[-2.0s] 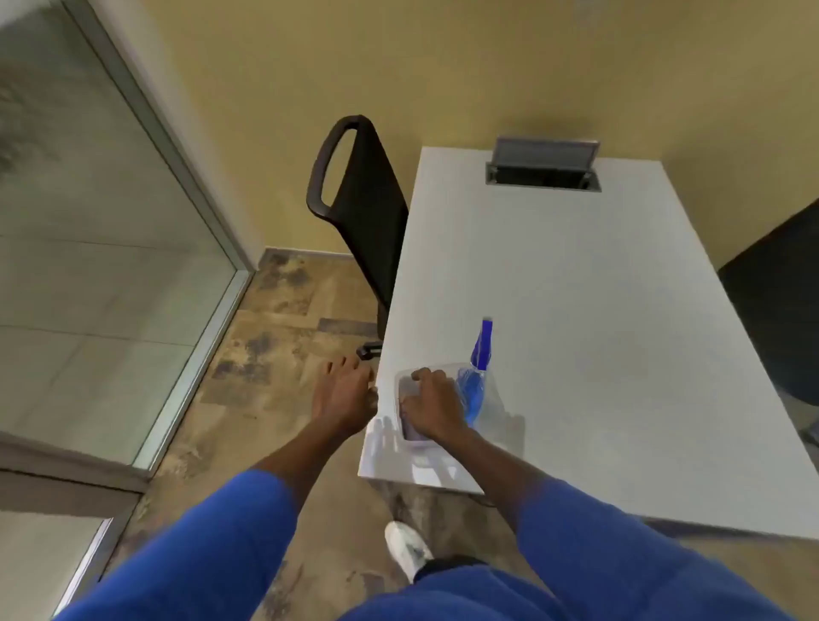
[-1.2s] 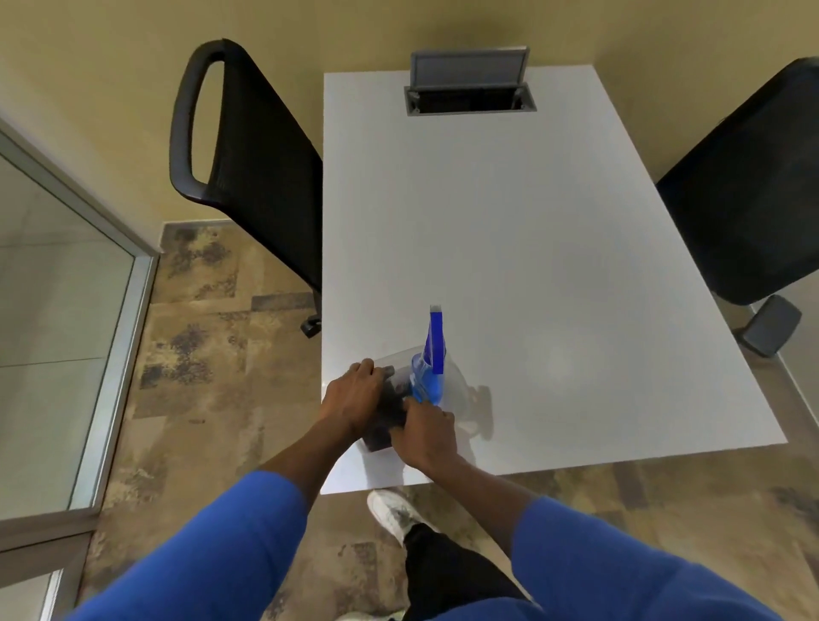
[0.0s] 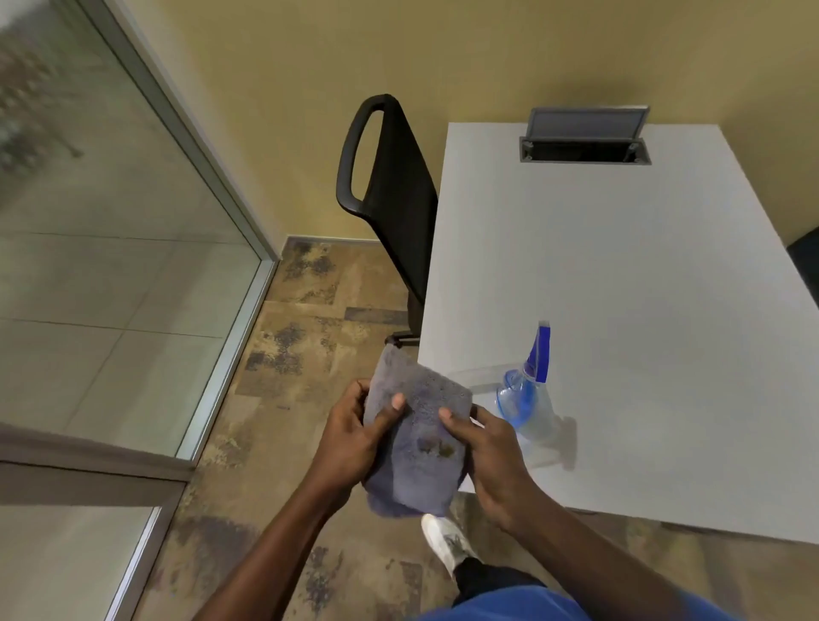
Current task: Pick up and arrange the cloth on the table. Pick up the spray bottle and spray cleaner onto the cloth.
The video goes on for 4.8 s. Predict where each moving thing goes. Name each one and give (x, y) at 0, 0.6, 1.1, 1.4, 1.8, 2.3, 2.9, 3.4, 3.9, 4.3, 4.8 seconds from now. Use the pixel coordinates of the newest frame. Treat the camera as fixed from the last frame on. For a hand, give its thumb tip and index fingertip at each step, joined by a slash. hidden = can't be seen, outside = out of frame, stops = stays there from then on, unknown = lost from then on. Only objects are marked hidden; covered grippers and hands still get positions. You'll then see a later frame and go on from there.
grey-purple cleaning cloth: (417, 435) (410, 464) (386, 458) (403, 491) (383, 482) (365, 453) (364, 441) (373, 450) (404, 464) (406, 444) (424, 446)
left hand: (399, 395)/(394, 392) (395, 453)/(400, 442) (364, 462)/(348, 420) (376, 479)/(372, 447) (349, 456)/(369, 444) (315, 443)/(342, 428) (300, 450)/(330, 436) (316, 401)/(314, 414) (374, 424)/(396, 438) (410, 442)/(401, 427) (419, 435)/(411, 423)
right hand: (441, 409)/(439, 402) (442, 432)/(446, 409) (405, 455)/(396, 452) (411, 421)/(391, 419) (384, 467)/(374, 444) (404, 493)/(395, 442) (403, 473)/(385, 449) (398, 398)/(387, 391) (446, 387)/(439, 401) (513, 370)/(536, 345) (499, 386)/(540, 339)

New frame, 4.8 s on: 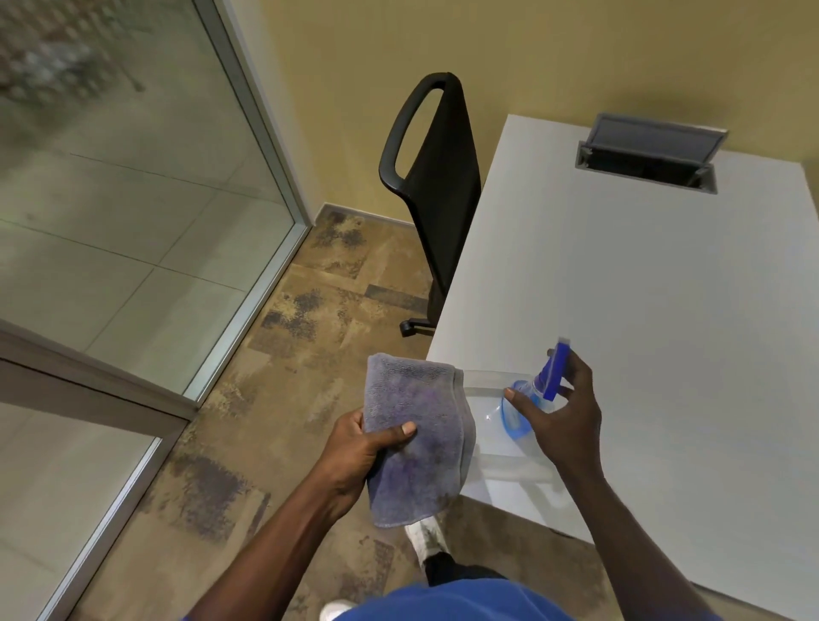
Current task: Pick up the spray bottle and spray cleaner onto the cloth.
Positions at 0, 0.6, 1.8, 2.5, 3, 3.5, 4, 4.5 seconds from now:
grey-purple cleaning cloth: (418, 439) (411, 426) (367, 411) (363, 409) (357, 405) (358, 405) (377, 411) (397, 420)
blue spray bottle: (531, 398) (527, 385) (487, 473) (460, 473) (476, 471) (447, 467) (504, 395) (534, 394)
left hand: (415, 428)/(410, 413) (382, 390)/(404, 402) (335, 390)/(354, 386) (332, 388)/(353, 387) (324, 386)/(343, 381) (326, 386)/(346, 381) (346, 390)/(365, 388) (367, 395)/(386, 395)
right hand: (506, 394)/(559, 356) (518, 360)/(531, 338) (399, 448)/(422, 426) (375, 451)/(408, 428) (399, 439)/(420, 419) (374, 439)/(398, 421) (502, 372)/(508, 352) (536, 370)/(545, 353)

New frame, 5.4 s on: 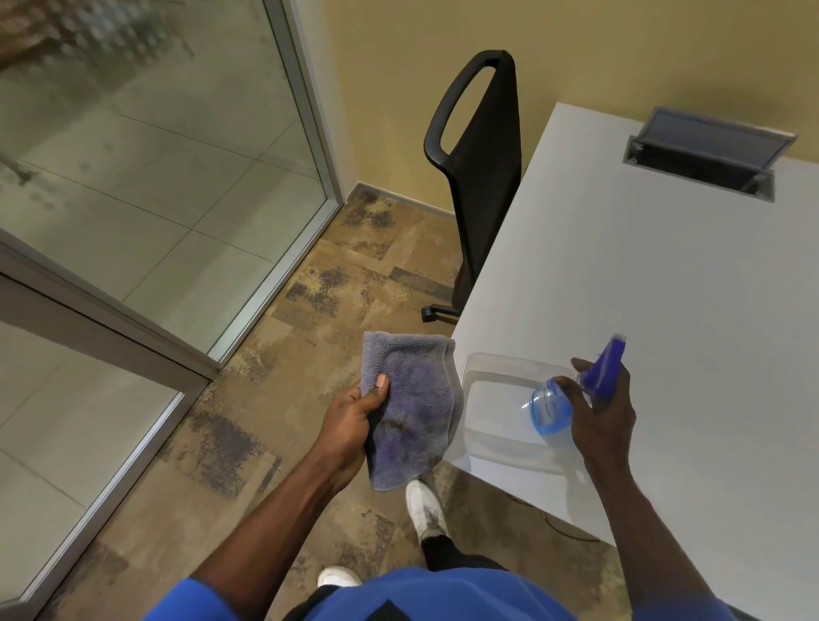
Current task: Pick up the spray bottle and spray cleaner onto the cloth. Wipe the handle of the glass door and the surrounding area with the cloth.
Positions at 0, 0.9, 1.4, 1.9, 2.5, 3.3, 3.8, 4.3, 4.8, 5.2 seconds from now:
grey-purple cleaning cloth: (411, 408) (182, 526) (14, 518) outside outside outside outside outside outside outside
blue spray bottle: (566, 397) (436, 504) hidden hidden hidden hidden hidden hidden hidden hidden
left hand: (383, 379)/(404, 380) (80, 477)/(155, 463) outside outside outside outside outside outside outside outside
right hand: (558, 382)/(595, 359) (168, 471)/(199, 469) outside outside outside outside outside outside outside outside

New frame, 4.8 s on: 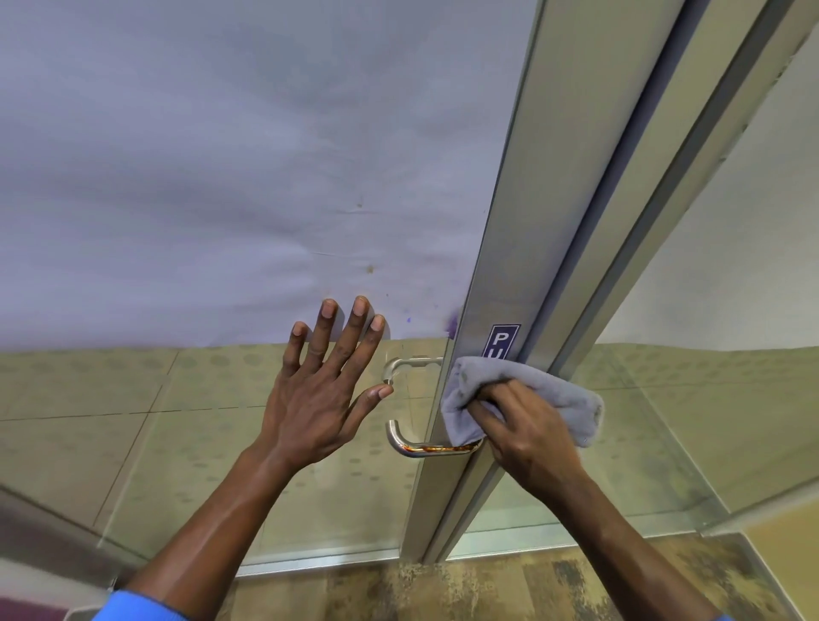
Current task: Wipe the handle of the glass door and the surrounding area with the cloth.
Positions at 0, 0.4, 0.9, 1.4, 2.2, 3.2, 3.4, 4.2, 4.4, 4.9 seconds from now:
grey-purple cleaning cloth: (512, 391) (501, 360) (499, 344) (533, 306) (535, 292) (511, 389) (543, 293) (547, 263) (530, 334) (566, 231)
right hand: (484, 402)/(479, 394) (475, 383)/(460, 368) (476, 363)/(464, 345) (535, 336)/(525, 312) (538, 339)/(524, 297) (489, 395)/(476, 389) (540, 321)/(527, 297) (547, 314)/(536, 269) (522, 354)/(506, 336) (570, 302)/(566, 247)

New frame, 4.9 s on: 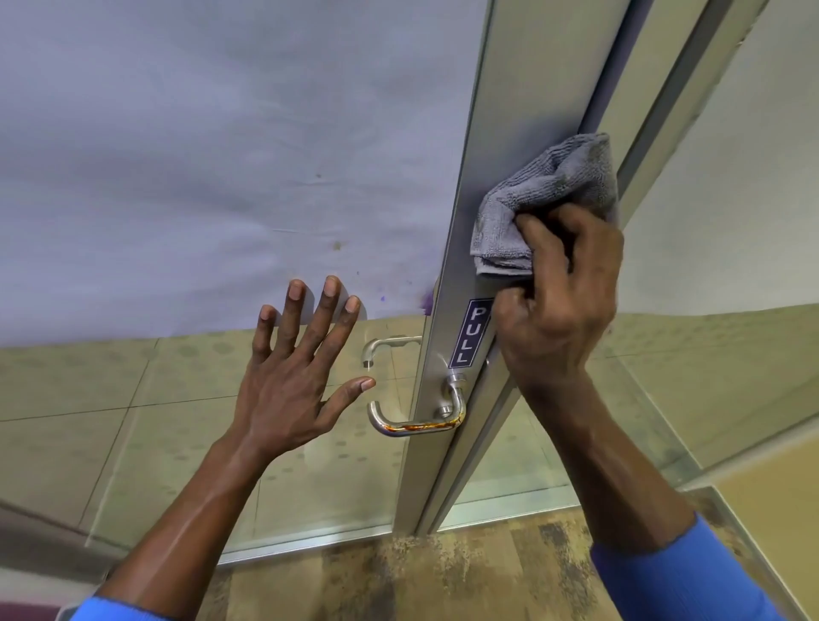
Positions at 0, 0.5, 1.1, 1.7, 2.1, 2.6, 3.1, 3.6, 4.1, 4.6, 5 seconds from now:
grey-purple cleaning cloth: (540, 200) (482, 387) (400, 434) (454, 411) (399, 447) (464, 414) (388, 440) (466, 418) (426, 454) (392, 489) (454, 493)
left hand: (366, 367)/(341, 293) (367, 367)/(340, 294) (351, 357)/(341, 296) (338, 350)/(339, 297) (331, 349)/(337, 296) (335, 350)/(338, 296) (330, 348)/(335, 295) (340, 350)/(340, 297) stops
right hand: (546, 274)/(540, 217) (483, 415)/(463, 391) (376, 477)/(383, 430) (454, 453)/(452, 403) (367, 488)/(370, 431) (455, 454)/(446, 405) (364, 478)/(363, 422) (471, 459)/(444, 411) (441, 453)/(439, 441) (425, 467)/(406, 447) (465, 462)/(446, 451)

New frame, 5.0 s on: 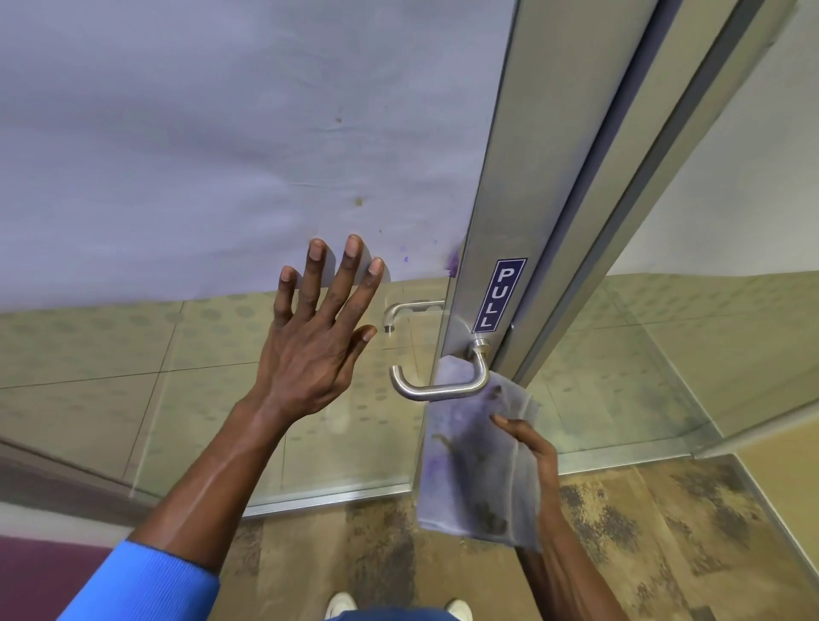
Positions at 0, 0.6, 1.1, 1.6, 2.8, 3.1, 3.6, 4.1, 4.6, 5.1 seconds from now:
grey-purple cleaning cloth: (476, 456) (443, 467) (421, 476) (482, 454) (497, 372) (492, 377) (471, 401) (442, 403) (411, 436) (471, 436)
left hand: (365, 318)/(363, 258) (362, 317)/(362, 259) (360, 316)/(360, 258) (363, 317)/(364, 259) (364, 324)/(365, 263) (362, 325)/(367, 264) (365, 323)/(368, 263) (363, 319)/(371, 262) (364, 321)/(375, 267) (364, 324)/(376, 270)
right hand: (488, 426)/(468, 415) (451, 448)/(429, 430) (429, 449)/(412, 426) (485, 432)/(466, 409) (490, 398)/(496, 348) (478, 402)/(502, 358) (450, 406)/(486, 385) (421, 443)/(441, 396) (415, 424)/(433, 406) (466, 431)/(491, 408)

